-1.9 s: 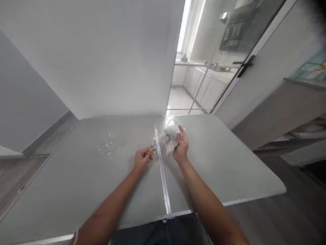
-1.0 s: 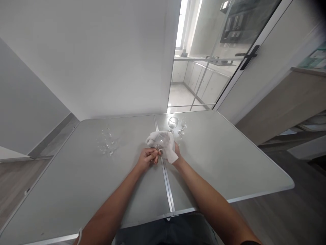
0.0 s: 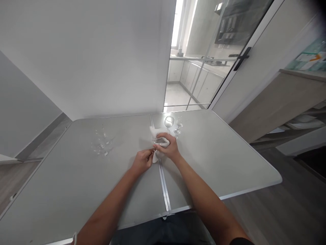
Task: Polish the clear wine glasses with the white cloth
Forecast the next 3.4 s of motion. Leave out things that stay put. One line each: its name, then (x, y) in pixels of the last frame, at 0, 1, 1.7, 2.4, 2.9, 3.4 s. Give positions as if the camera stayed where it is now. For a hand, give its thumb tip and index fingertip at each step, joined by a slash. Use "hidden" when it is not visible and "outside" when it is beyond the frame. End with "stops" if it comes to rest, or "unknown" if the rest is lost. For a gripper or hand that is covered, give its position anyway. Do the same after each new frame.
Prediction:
white cloth: (158, 141) (158, 148) (164, 146) (156, 137) (160, 148) (163, 141)
left hand: (155, 155)/(157, 154) (154, 156)/(156, 155) (158, 154)/(156, 161) (153, 158)/(154, 154) (154, 156)/(154, 157) (156, 152)/(156, 158)
right hand: (155, 145)/(158, 139) (154, 144)/(155, 144) (170, 132)/(161, 136) (150, 145)/(150, 135) (157, 139)/(160, 147) (168, 132)/(160, 134)

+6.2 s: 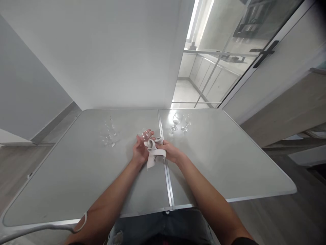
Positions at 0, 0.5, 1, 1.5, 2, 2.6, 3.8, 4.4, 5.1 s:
white cloth: (154, 152) (153, 151) (153, 150) (154, 145) (157, 147) (161, 150) hidden (158, 132) (157, 135)
clear wine glass: (148, 137) (149, 138) (149, 138) (149, 137) (149, 136) (150, 139) (143, 142) (143, 145) (141, 145)
left hand: (138, 134)/(149, 131) (142, 135)/(149, 130) (145, 135)/(150, 132) (149, 136)/(150, 132) (148, 137)/(152, 132) (146, 137)/(154, 132) (156, 141)/(153, 140) stops

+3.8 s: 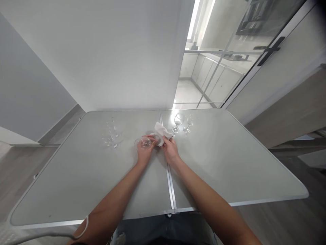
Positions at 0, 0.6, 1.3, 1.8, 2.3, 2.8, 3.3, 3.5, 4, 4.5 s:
white cloth: hidden (159, 133) (159, 136) (161, 133) (159, 139) (160, 142) (168, 141) (161, 143) (163, 143) (199, 136)
clear wine glass: (145, 143) (144, 146) (143, 146) (145, 146) (142, 144) (138, 142) (142, 138) (146, 140) (152, 144) (202, 137)
left hand: (157, 142)/(155, 141) (157, 141)/(155, 140) (156, 141)/(155, 141) (156, 141)/(154, 139) (156, 141)/(154, 140) (150, 137)/(148, 137) (153, 138)/(150, 138) (155, 139)/(154, 140) (159, 144)/(158, 141) (157, 141)/(157, 138)

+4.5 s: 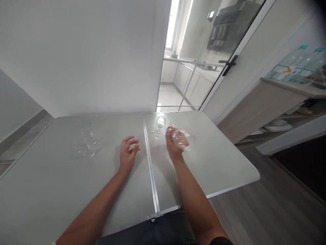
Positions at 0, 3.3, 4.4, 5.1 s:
white cloth: (178, 138) (124, 149) (149, 149) (146, 147)
clear wine glass: (179, 139) (180, 128) stops
clear wine glass: (87, 150) (125, 137) (139, 147) (123, 141)
left hand: (139, 146)/(139, 142) (132, 142)/(135, 148) (147, 151)/(142, 145) (128, 141)/(127, 138)
right hand: (175, 130)/(173, 128) (115, 137)/(120, 140) (152, 149)/(151, 133) (152, 138)/(150, 138)

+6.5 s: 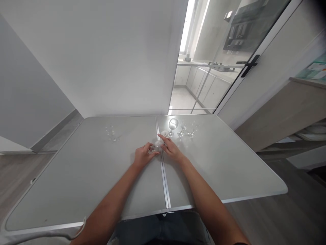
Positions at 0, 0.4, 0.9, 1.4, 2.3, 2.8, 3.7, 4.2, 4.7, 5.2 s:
left hand: (159, 153)/(153, 147) (159, 156)/(154, 149) (156, 154)/(152, 148) (157, 153)/(154, 145) (156, 151)/(154, 145) (155, 152)/(153, 145) (157, 152)/(155, 146) (157, 152)/(155, 146) (158, 152)/(155, 146) (153, 146)/(153, 146)
right hand: (161, 146)/(158, 136) (162, 147)/(159, 136) (159, 154)/(157, 139) (165, 144)/(161, 135) (162, 146)/(160, 136) (163, 146)/(159, 137) (160, 149)/(160, 135) (167, 143)/(167, 131) (170, 140)/(166, 132) unknown

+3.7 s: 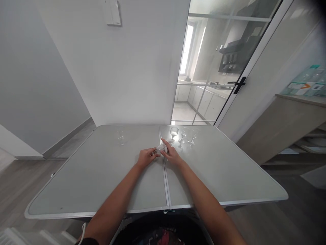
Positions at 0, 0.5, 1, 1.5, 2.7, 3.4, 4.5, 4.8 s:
left hand: (160, 155)/(158, 150) (160, 154)/(158, 149) (161, 154)/(159, 150) (156, 148)/(156, 149) (156, 148)/(155, 154) (161, 156)/(160, 155) (161, 159)/(160, 157) (161, 156)/(159, 154)
right hand: (163, 150)/(163, 139) (168, 145)/(168, 135) (171, 143)/(168, 136) unknown

